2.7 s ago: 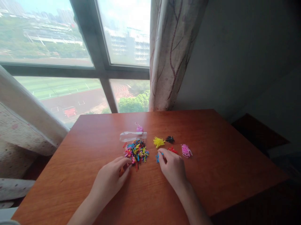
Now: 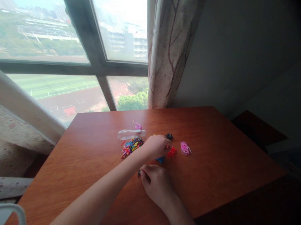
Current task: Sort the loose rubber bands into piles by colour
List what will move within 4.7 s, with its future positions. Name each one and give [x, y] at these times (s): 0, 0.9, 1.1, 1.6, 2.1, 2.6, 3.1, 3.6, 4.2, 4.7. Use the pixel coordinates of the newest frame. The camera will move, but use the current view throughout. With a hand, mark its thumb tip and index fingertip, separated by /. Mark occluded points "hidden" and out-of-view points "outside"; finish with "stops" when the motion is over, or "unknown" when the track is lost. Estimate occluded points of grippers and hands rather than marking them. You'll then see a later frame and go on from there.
black rubber band: [139, 173] [139, 171] [138, 171] [140, 169] [170, 137] hidden hidden hidden hidden hidden
left hand: [165, 148]/[167, 149] [134, 165]/[137, 166] [130, 167]/[133, 167] [131, 166]/[133, 167] [130, 169]/[133, 172] [121, 161]/[124, 160] [120, 161]/[122, 159] [121, 161]/[121, 161] [122, 163]/[125, 164] [130, 170]/[132, 175]
right hand: [145, 172]/[142, 176] [139, 177]/[143, 177] [141, 177]/[142, 178] [145, 171]/[144, 176] [173, 138]/[173, 141] [162, 147]/[160, 149] [147, 168]/[145, 172] [147, 168]/[145, 173] [147, 169]/[142, 171] [145, 171]/[141, 172]

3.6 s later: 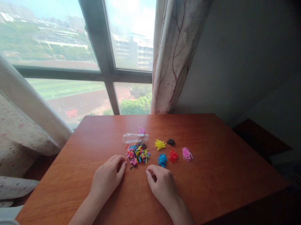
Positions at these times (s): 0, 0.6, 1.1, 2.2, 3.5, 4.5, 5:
pink rubber band: hidden hidden hidden hidden [134, 165] [136, 168] [142, 171]
left hand: [125, 163]/[125, 164] [127, 166]/[129, 166] [134, 173]/[136, 178] [126, 166]/[128, 168] [129, 168]/[131, 170] [130, 171]/[135, 173] [132, 173]/[138, 175]
right hand: [150, 172]/[148, 176] [150, 173]/[145, 174] [148, 174]/[144, 176] [174, 157]/[172, 157] [150, 173]/[145, 176] [149, 174]/[144, 174] [149, 171]/[146, 174]

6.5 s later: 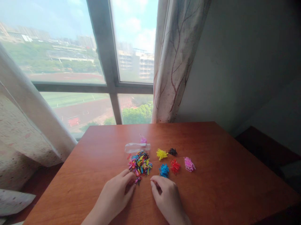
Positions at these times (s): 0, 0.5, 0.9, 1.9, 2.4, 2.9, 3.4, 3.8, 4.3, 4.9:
pink rubber band: [137, 181] [137, 181] hidden hidden [151, 181] [148, 184] [147, 186] [147, 186] [186, 168] [196, 164]
black rubber band: [139, 182] hidden hidden [144, 173] [147, 181] [157, 158] [174, 149] hidden hidden hidden
left hand: [132, 184]/[135, 187] [131, 180]/[134, 182] [131, 180]/[133, 181] [140, 174]/[142, 178] [144, 180]/[143, 185] [152, 159]/[154, 162] [168, 152]/[170, 153] [169, 152]/[168, 151] [148, 169]/[150, 173] [133, 180]/[137, 180]
right hand: [155, 182]/[150, 184] [155, 183]/[151, 187] [155, 184]/[151, 187] [155, 183]/[151, 183] [152, 183]/[149, 186] [152, 186]/[149, 190] [152, 189]/[148, 190] [152, 188]/[149, 191] [187, 172]/[185, 174] [197, 168]/[196, 170]

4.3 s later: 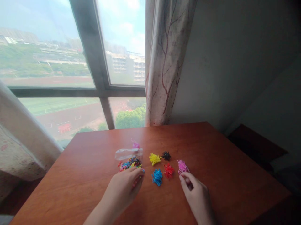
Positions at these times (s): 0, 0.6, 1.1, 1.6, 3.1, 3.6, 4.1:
pink rubber band: [180, 173] [190, 168] [191, 169] stops
black rubber band: hidden [128, 191] [128, 191] [128, 191] [131, 185] [165, 153] hidden
left hand: [140, 178]/[142, 181] [124, 191]/[129, 190] [122, 191]/[127, 190] [120, 191]/[125, 192] [129, 186]/[131, 189] [161, 156]/[161, 157] [163, 157]/[163, 153]
right hand: [181, 177]/[180, 179] [192, 172]/[191, 174] [186, 171]/[184, 172] [148, 188]/[143, 193] [146, 194]/[142, 198] stops

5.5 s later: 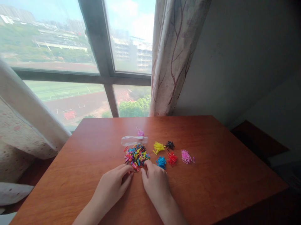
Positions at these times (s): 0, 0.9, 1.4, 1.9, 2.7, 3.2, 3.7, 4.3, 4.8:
black rubber band: hidden [151, 160] [172, 148] hidden hidden hidden hidden hidden hidden
orange-red rubber band: hidden hidden hidden hidden hidden hidden [139, 171] [138, 171] [149, 168]
right hand: [146, 169]/[144, 168] [156, 163]/[153, 164] [174, 149]/[173, 151] [167, 153]/[165, 155] [143, 172]/[140, 175] [142, 172]/[140, 174] [143, 173]/[141, 175] [143, 173]/[140, 176] [154, 169]/[152, 172]

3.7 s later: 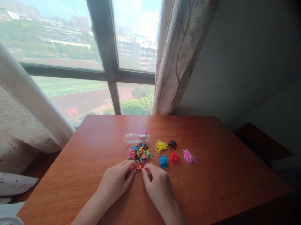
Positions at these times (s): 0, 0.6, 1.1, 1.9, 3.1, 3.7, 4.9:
orange-red rubber band: [142, 168] [140, 168] [152, 166] [178, 160] hidden hidden hidden
yellow rubber band: [138, 167] hidden hidden hidden hidden [160, 150] hidden
left hand: [133, 170]/[136, 169] [132, 169]/[136, 169] [134, 170]/[137, 170] [134, 171]/[136, 173] [135, 171]/[138, 172] [159, 151]/[160, 153] [145, 153]/[147, 156]
right hand: [146, 171]/[143, 172] [145, 171]/[142, 173] [157, 167]/[154, 170] [180, 161]/[179, 162] [178, 160]/[176, 160] [151, 181]/[145, 183] [152, 180]/[147, 180]

